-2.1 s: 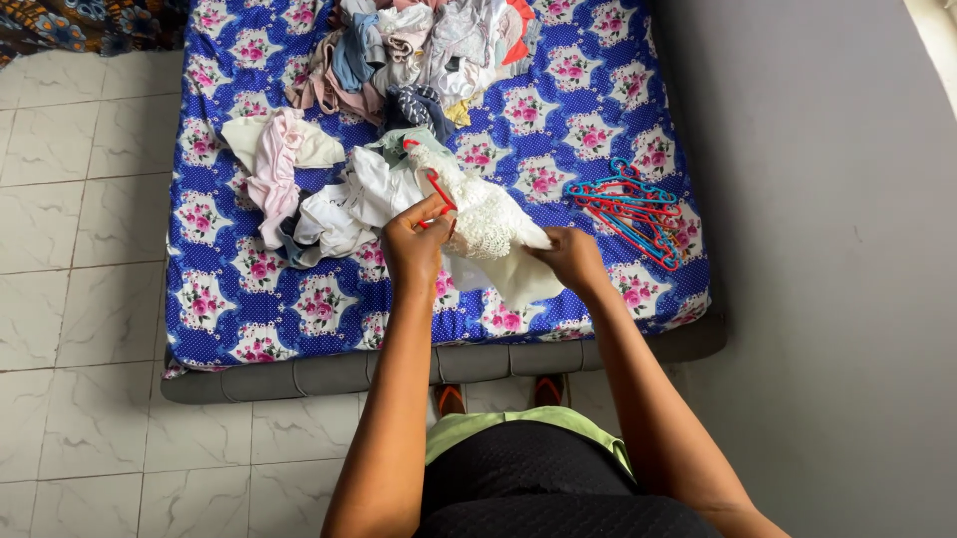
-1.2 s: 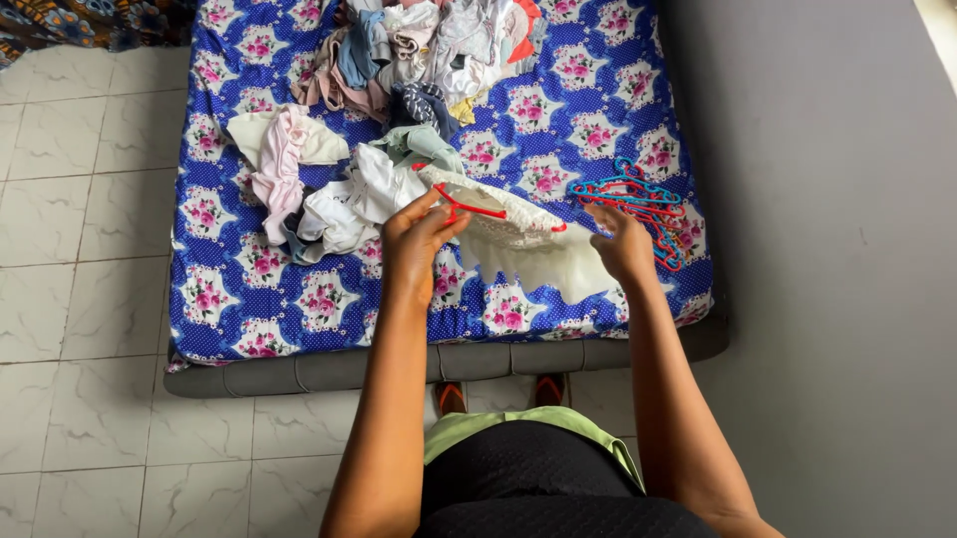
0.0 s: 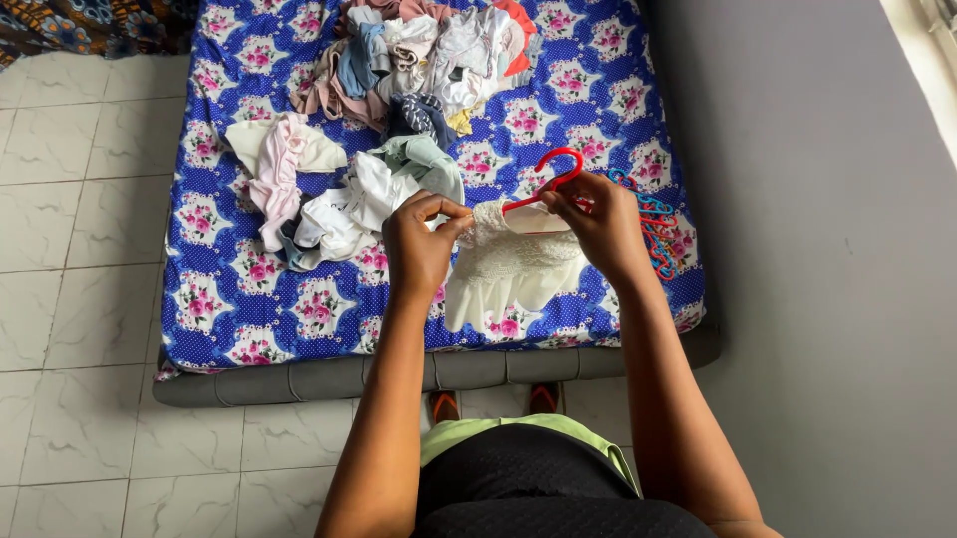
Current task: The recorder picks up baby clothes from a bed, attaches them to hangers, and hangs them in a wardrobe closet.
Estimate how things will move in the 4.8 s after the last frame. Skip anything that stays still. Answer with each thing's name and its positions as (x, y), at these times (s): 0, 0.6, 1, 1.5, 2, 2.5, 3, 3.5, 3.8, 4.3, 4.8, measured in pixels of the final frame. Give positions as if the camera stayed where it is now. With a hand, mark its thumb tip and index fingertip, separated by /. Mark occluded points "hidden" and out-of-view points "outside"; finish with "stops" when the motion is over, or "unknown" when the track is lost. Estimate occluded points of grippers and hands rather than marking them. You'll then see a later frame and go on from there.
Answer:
cream lace baby dress: (511, 263) (515, 257) (501, 255) (495, 254) (509, 253) (498, 253) (497, 269) (485, 257) (490, 247) (464, 249) (480, 248)
red plastic hanger: (541, 196) (534, 194) (493, 184) (487, 188) (498, 198) (502, 198) (518, 201) (521, 189) (527, 176) (504, 191) (524, 184)
left hand: (470, 222)/(464, 214) (491, 225)/(489, 201) (462, 221)/(453, 203) (458, 223)/(452, 206) (460, 230)/(460, 207) (463, 232)/(465, 207) (464, 224)/(460, 203) (458, 235)/(441, 187) (443, 235)/(437, 212) (429, 243)/(430, 209) (430, 246)/(426, 235)
right hand: (544, 196)/(550, 191) (526, 195)/(527, 183) (597, 178)/(596, 172) (561, 199)/(572, 174) (575, 197)/(577, 179) (544, 215)/(543, 181) (523, 205)/(523, 191) (528, 192)/(529, 176) (531, 182)/(531, 166) (501, 191)/(502, 173) (517, 183)/(520, 167)

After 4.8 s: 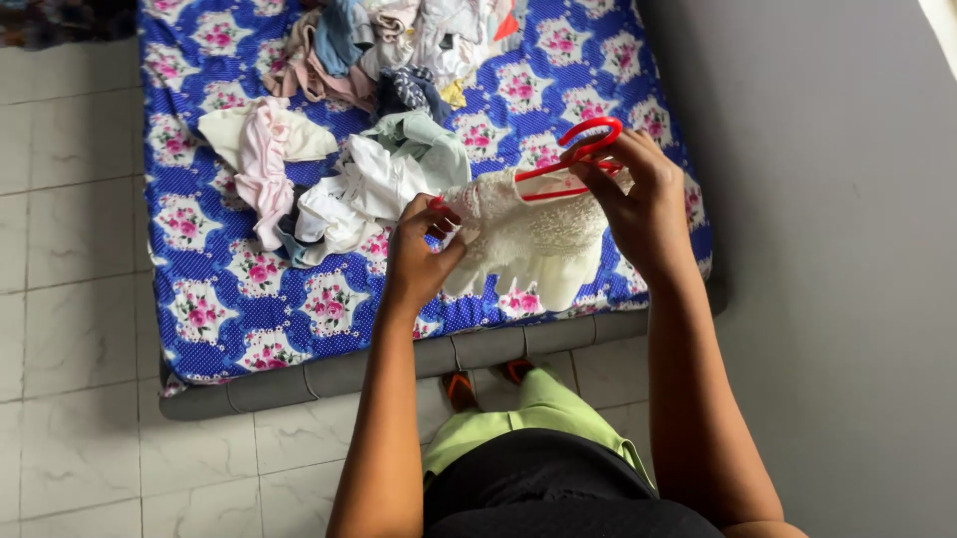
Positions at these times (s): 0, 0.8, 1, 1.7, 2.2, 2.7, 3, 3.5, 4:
cream lace baby dress: (526, 236) (565, 257) (586, 257) (513, 345) (436, 404) (391, 448) (396, 462) (364, 517) outside
red plastic hanger: (568, 163) (633, 174) (651, 173) (501, 279) (395, 361) (335, 420) (323, 443) (294, 526) outside
left hand: (465, 238)/(459, 226) (477, 302)/(457, 298) (463, 317)/(451, 318) (412, 396)/(398, 394) (422, 428)/(361, 423) (334, 456)/(319, 447) (326, 482)/(312, 482) outside outside
right hand: (571, 166)/(574, 148) (648, 177)/(644, 159) (662, 175)/(662, 155) (509, 277)/(500, 265) (406, 356)/(395, 348) (350, 414)/(332, 411) (349, 430)/(319, 420) (328, 427)/(293, 438) (344, 536)/outside

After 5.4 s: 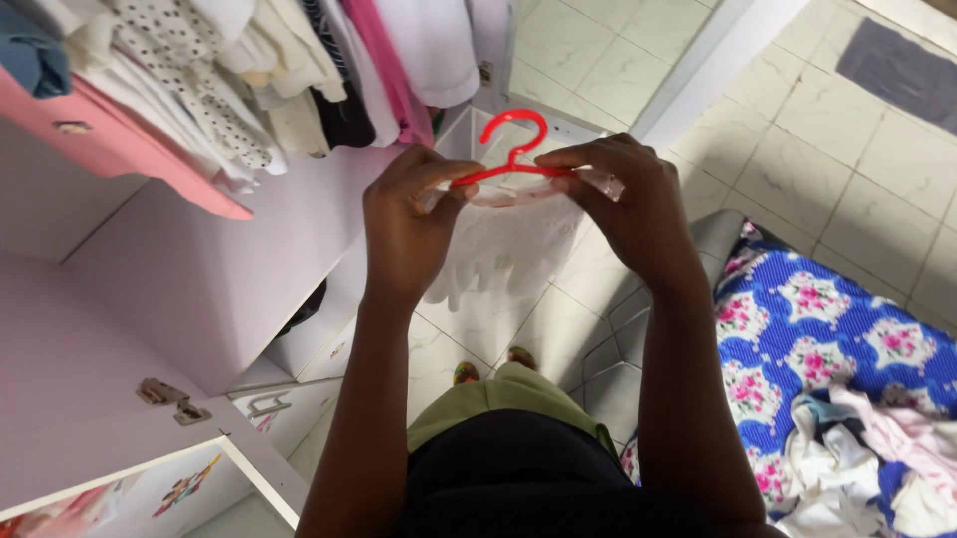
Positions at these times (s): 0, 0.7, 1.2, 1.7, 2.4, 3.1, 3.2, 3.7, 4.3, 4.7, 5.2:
cream lace baby dress: (508, 239) (464, 214) (482, 240) (442, 261) (348, 223) (351, 171) (344, 173) (350, 143) (142, 141) stops
red plastic hanger: (511, 166) (471, 131) (483, 137) (417, 191) (315, 132) (349, 45) (345, 51) outside stops
left hand: (472, 189)/(476, 160) (431, 156)/(431, 135) (443, 164)/(442, 143) (387, 229)/(316, 200) (446, 241)/(355, 229) (410, 194)/(355, 142) (409, 202)/(355, 148) (453, 272)/(419, 222) (510, 315)/(434, 277) (651, 362)/(577, 279) (776, 449)/(667, 263)
right hand: (561, 183)/(551, 156) (517, 175)/(519, 148) (524, 183)/(513, 149) (467, 229)/(457, 211) (356, 184)/(345, 181) (349, 74)/(349, 87) (355, 85)/(355, 92) (413, 195)/(414, 151) (530, 316)/(524, 251) (663, 356)/(641, 272) (768, 321)/(689, 253)

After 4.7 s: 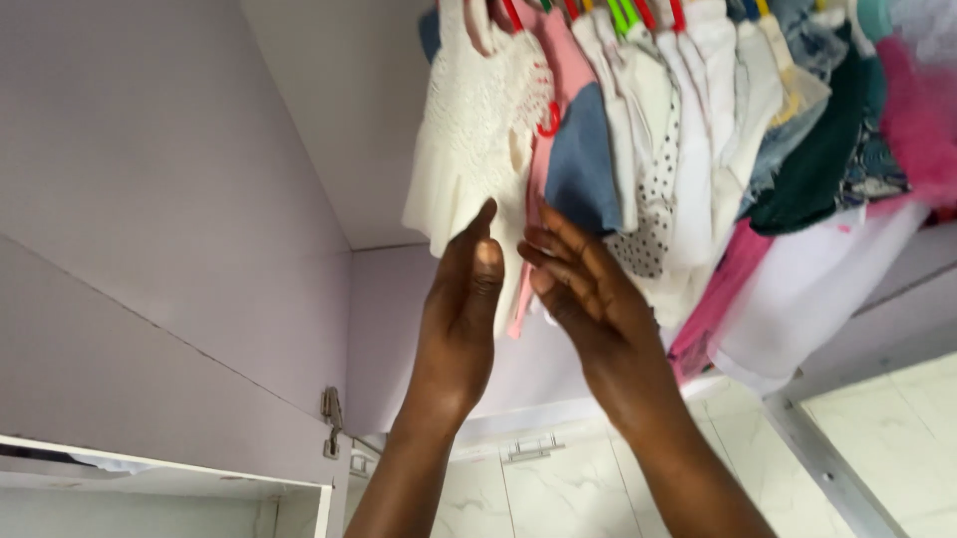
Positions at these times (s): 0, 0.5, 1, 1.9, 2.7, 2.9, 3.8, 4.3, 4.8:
left hand: (489, 249)/(486, 205) (428, 207)/(507, 156) (613, 173)/(648, 167) (554, 26)/(636, 52) outside/(695, 9) outside outside/(853, 5) outside/(846, 36) outside/(855, 58)
right hand: (540, 282)/(551, 214) (549, 189)/(523, 147) (735, 171)/(673, 158) (647, 60)/(647, 50) (690, 22)/(700, 17) (709, 13)/(713, 6) (869, 27)/(861, 14) (823, 59)/(840, 51) (827, 78)/(847, 78)

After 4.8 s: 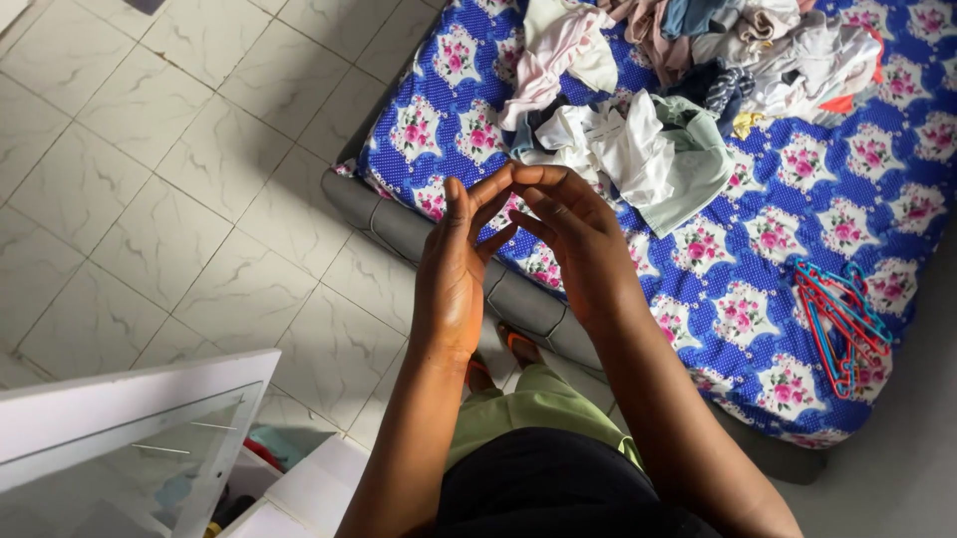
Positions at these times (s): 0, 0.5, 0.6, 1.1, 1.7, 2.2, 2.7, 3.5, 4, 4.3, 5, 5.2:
white baby garment: (636, 149) (636, 149) (636, 149) (636, 149) (636, 149) (636, 123) (643, 130) (653, 125) (724, 174) (765, 207) (790, 259) (794, 256)
left hand: (442, 186)/(510, 168) (465, 145)/(524, 139) (482, 134)/(538, 132) (637, 64)/(663, 91) (661, 85)/(676, 116) (604, 127)/(616, 159) (609, 144)/(609, 150) (633, 146)/(648, 124) (673, 188)/(684, 138) (708, 209)/(694, 193) (779, 273)/(769, 239) (785, 243)/(778, 229)
right hand: (538, 193)/(523, 175) (553, 160)/(537, 145) (569, 149)/(548, 137) (702, 101)/(682, 92) (693, 134)/(683, 127) (632, 147)/(626, 146) (657, 155)/(639, 159) (700, 145)/(695, 157) (794, 169)/(769, 176) (856, 213)/(831, 195) (807, 267)/(824, 234) (818, 273)/(863, 243)

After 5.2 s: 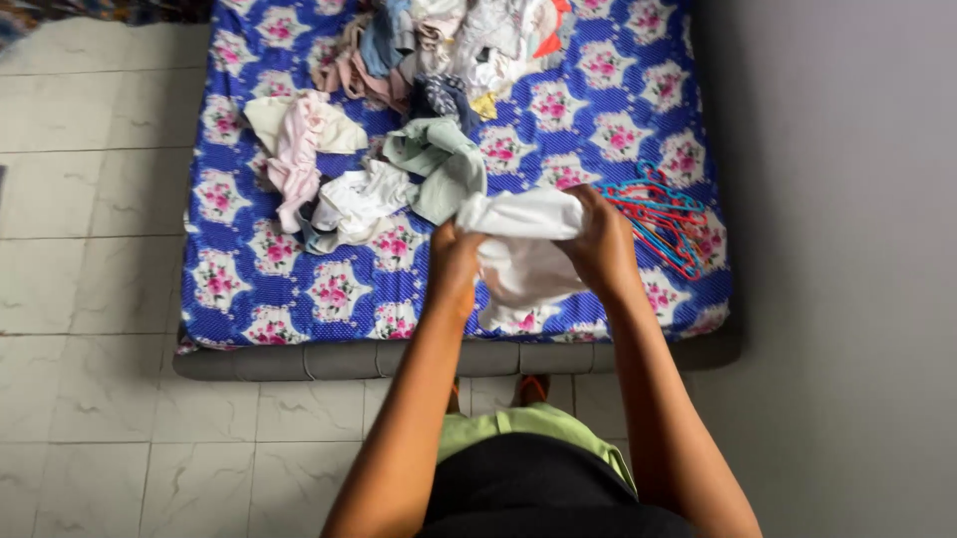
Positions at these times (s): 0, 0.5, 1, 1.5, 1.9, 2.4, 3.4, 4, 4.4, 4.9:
white baby garment: (526, 239) (552, 224) (530, 245) (524, 230) (531, 229) (526, 222) (544, 224) (549, 228) (556, 222) (533, 226)
left hand: (512, 234)/(508, 222) (520, 206)/(531, 190) (485, 210)/(515, 200) (517, 217)/(523, 199) (548, 225)/(547, 201) (517, 230)/(515, 215) (473, 220)/(449, 204) (457, 193)/(481, 193) (491, 220)/(493, 220) (451, 185)/(484, 185)
right hand: (552, 241)/(566, 197) (587, 211)/(572, 198) (558, 226)/(553, 207) (563, 215)/(556, 216) (559, 217)/(563, 224) (581, 188)/(576, 197) (631, 186)/(623, 188) (651, 186)/(649, 171) (608, 206)/(641, 160) (577, 226)/(614, 180)

